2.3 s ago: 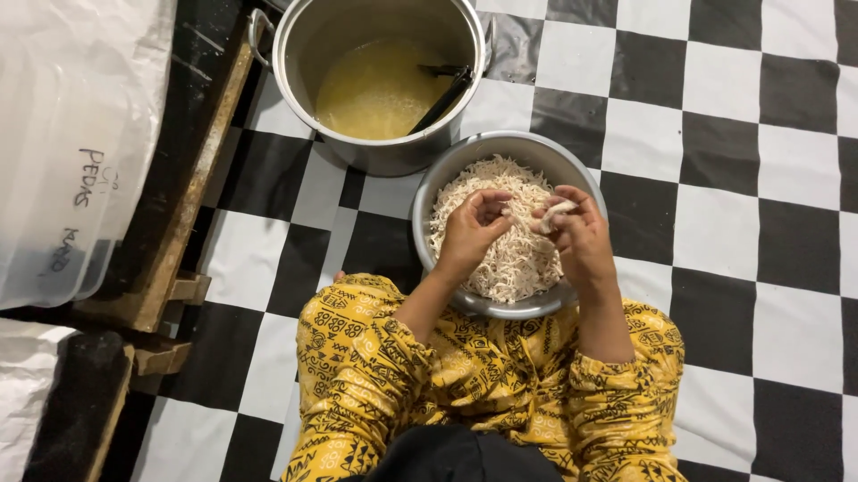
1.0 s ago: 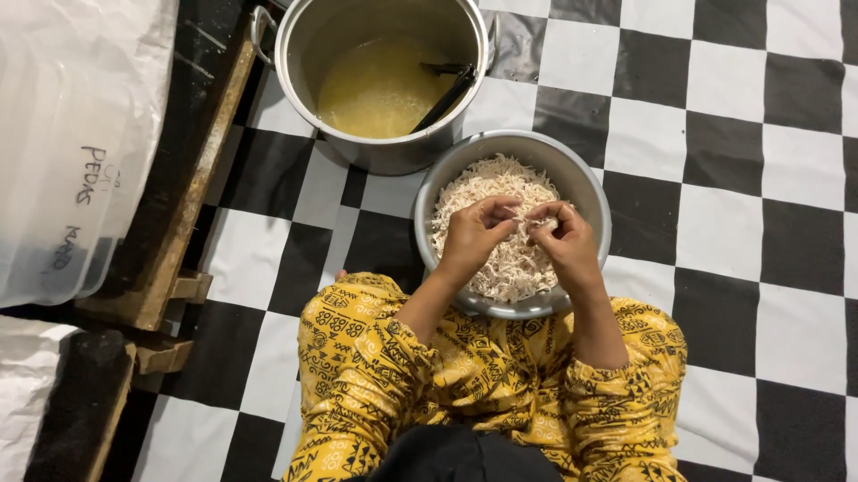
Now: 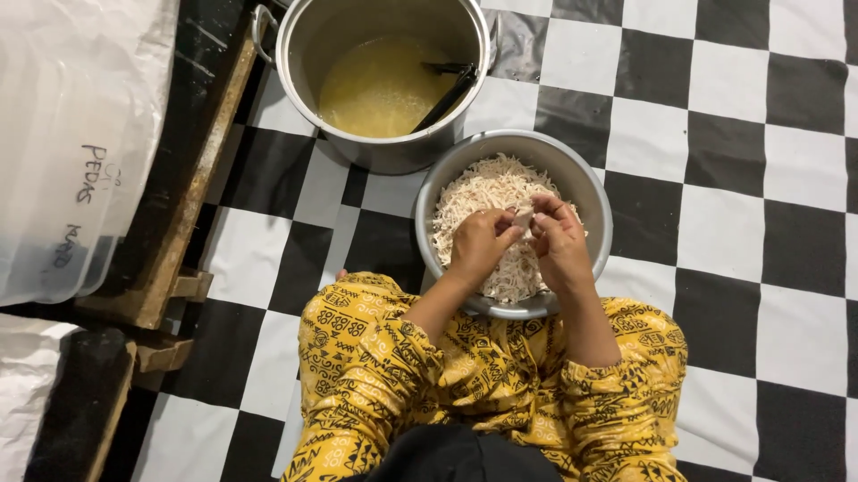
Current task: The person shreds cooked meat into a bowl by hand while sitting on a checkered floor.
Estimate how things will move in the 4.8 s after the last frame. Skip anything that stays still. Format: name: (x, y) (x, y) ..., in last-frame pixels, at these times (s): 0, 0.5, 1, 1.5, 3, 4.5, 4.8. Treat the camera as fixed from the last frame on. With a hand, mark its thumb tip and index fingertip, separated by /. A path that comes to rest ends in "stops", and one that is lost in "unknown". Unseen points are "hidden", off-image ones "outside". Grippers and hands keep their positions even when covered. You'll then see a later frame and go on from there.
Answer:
left hand: (521, 232)/(515, 225) (519, 225)/(518, 225) (509, 216)/(506, 208) (529, 232)/(529, 208) (517, 225)/(520, 212) (517, 231)/(514, 187) (513, 226)/(517, 195)
right hand: (540, 215)/(539, 198) (526, 223)/(541, 199) (554, 213)/(557, 197) (536, 212)/(550, 188) (524, 226)/(537, 207) (522, 229)/(536, 212) (546, 225)/(539, 215)

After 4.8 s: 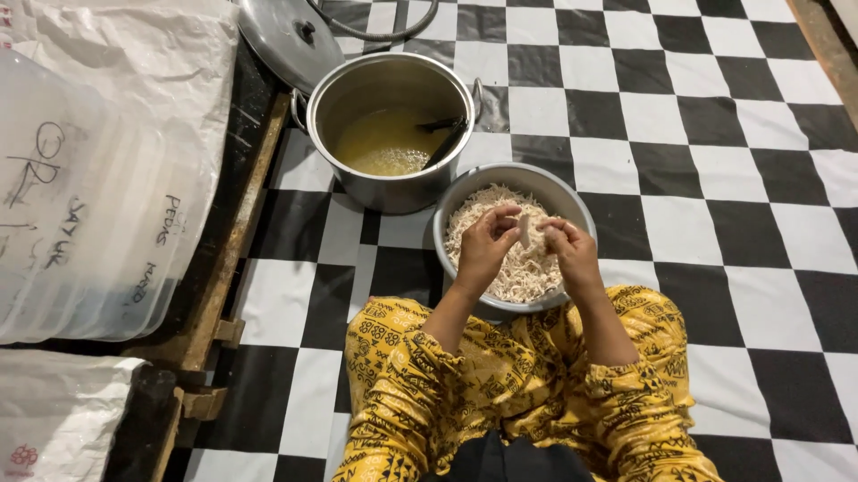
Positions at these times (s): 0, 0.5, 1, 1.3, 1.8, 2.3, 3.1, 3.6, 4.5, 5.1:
piece of cooked white meat: (528, 233) (534, 233) (528, 236) (562, 225) (532, 228) (541, 224) (540, 225) (538, 225) (526, 232) (537, 229)
left hand: (521, 233)/(520, 207) (524, 233)/(518, 204) (526, 237)/(521, 209) (508, 225)/(505, 210) (521, 233)/(510, 205) (526, 229)/(510, 201) (526, 232)/(507, 200) (525, 234)/(506, 199) (523, 234)/(501, 195) (523, 234)/(502, 192)
right hand: (545, 232)/(539, 226) (539, 236)/(545, 218) (529, 244)/(540, 214) (559, 225)/(559, 209) (541, 240)/(541, 223) (547, 233)/(545, 220) (546, 226)/(544, 218) (542, 235)/(538, 223) (531, 234)/(537, 223) (544, 231)/(541, 225)

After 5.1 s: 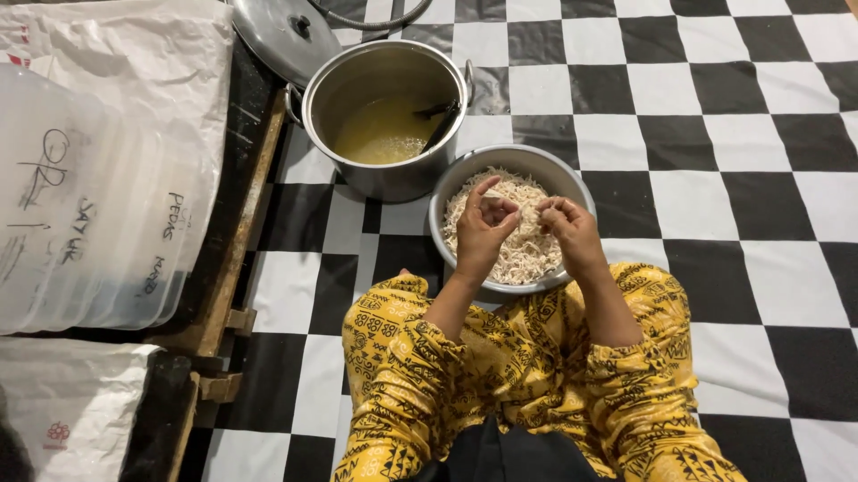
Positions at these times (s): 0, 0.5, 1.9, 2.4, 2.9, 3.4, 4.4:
piece of cooked white meat: hidden hidden hidden hidden (494, 217) (502, 220) (534, 219)
left hand: (518, 218)/(496, 177) (513, 224)/(496, 173) (465, 230)/(472, 226) (477, 212)/(478, 212) (493, 210)/(491, 203) (509, 232)/(500, 207) (497, 222)/(485, 200)
right hand: (542, 214)/(540, 209) (520, 230)/(526, 207) (506, 243)/(504, 247) (527, 215)/(526, 206) (521, 229)/(517, 223) (534, 214)/(532, 200) (538, 211)/(536, 202)

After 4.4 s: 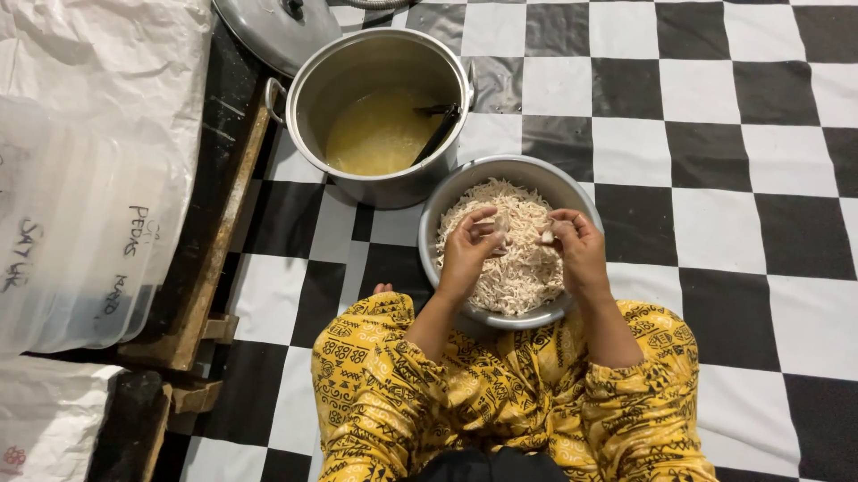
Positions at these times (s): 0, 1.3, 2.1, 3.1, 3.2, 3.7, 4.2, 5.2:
piece of cooked white meat: (546, 236) (539, 235) (539, 236) (514, 242) (516, 242) (522, 241) (542, 234) (525, 245)
left hand: (503, 237)/(493, 209) (515, 241)/(502, 209) (511, 246)/(495, 205) (514, 242)/(490, 204) (515, 245)/(495, 207) (509, 239)/(485, 202) (498, 234)/(475, 197) (514, 250)/(496, 206)
right hand: (551, 226)/(551, 215) (536, 240)/(539, 223) (540, 243)/(534, 230) (516, 247)/(521, 235) (516, 251)/(520, 236) (523, 245)/(524, 237) (531, 243)/(537, 223) (517, 253)/(527, 221)

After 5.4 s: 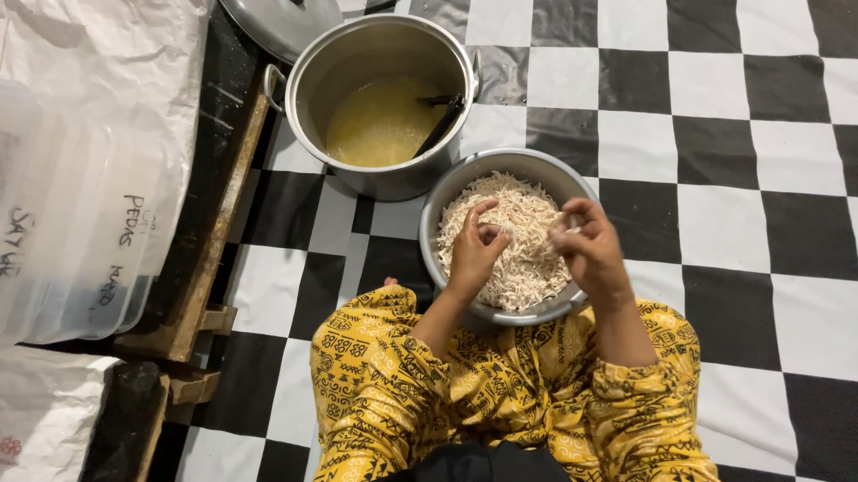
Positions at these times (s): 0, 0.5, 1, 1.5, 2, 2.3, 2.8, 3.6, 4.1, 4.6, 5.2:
piece of cooked white meat: (558, 230) (545, 229) (520, 235) (519, 235) (526, 233) (537, 235) (532, 232) (522, 235) (520, 234) (544, 229) (522, 236)
left hand: (510, 240)/(496, 201) (512, 239)/(498, 202) (510, 240)/(502, 204) (510, 234)/(492, 199) (519, 239)/(499, 199) (506, 238)/(504, 211) (523, 251)/(516, 228) (525, 238)/(500, 206) (514, 240)/(504, 207) (519, 235)/(509, 209) (519, 244)/(516, 215)
right hand: (548, 237)/(564, 206) (531, 234)/(536, 218) (513, 243)/(516, 231) (522, 235)/(526, 223) (524, 241)/(522, 225) (543, 223)/(538, 211) (541, 227)/(556, 205) (524, 238)/(530, 215) (524, 234)/(523, 217) (544, 225)/(543, 208) (521, 243)/(521, 226)

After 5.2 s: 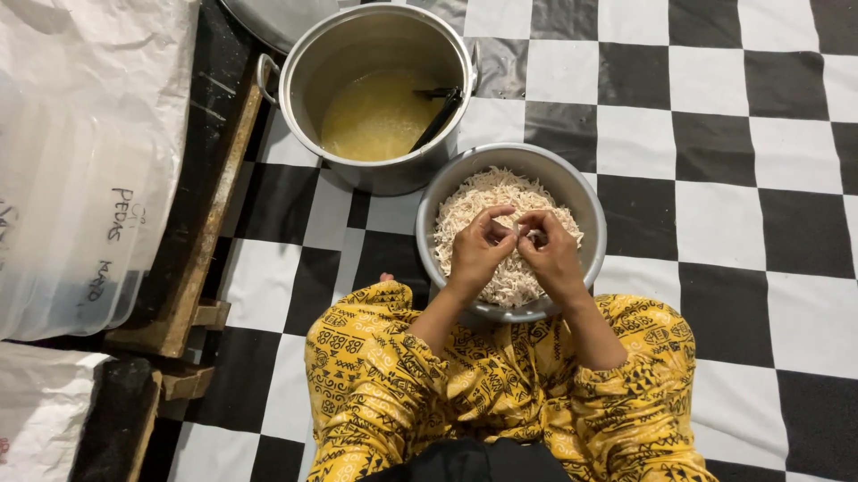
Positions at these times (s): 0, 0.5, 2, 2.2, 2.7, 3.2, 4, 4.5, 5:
piece of cooked white meat: (520, 233) (519, 229) (532, 231) (529, 230) (523, 224) (520, 231) (524, 226) (518, 227) (539, 223)
left hand: (518, 240)/(515, 211) (516, 235)/(507, 199) (499, 226)/(499, 200) (520, 238)/(520, 223) (515, 237)/(511, 225) (519, 240)/(516, 232) (520, 238)/(505, 198) (516, 232)/(493, 191) (518, 232)/(498, 195)
right hand: (519, 240)/(519, 223) (526, 233)/(524, 222) (539, 230)/(535, 208) (532, 234)/(526, 206) (539, 222)/(536, 207) (523, 238)/(529, 215) (528, 232)/(533, 219) (520, 239)/(524, 225) (554, 227)/(551, 214)

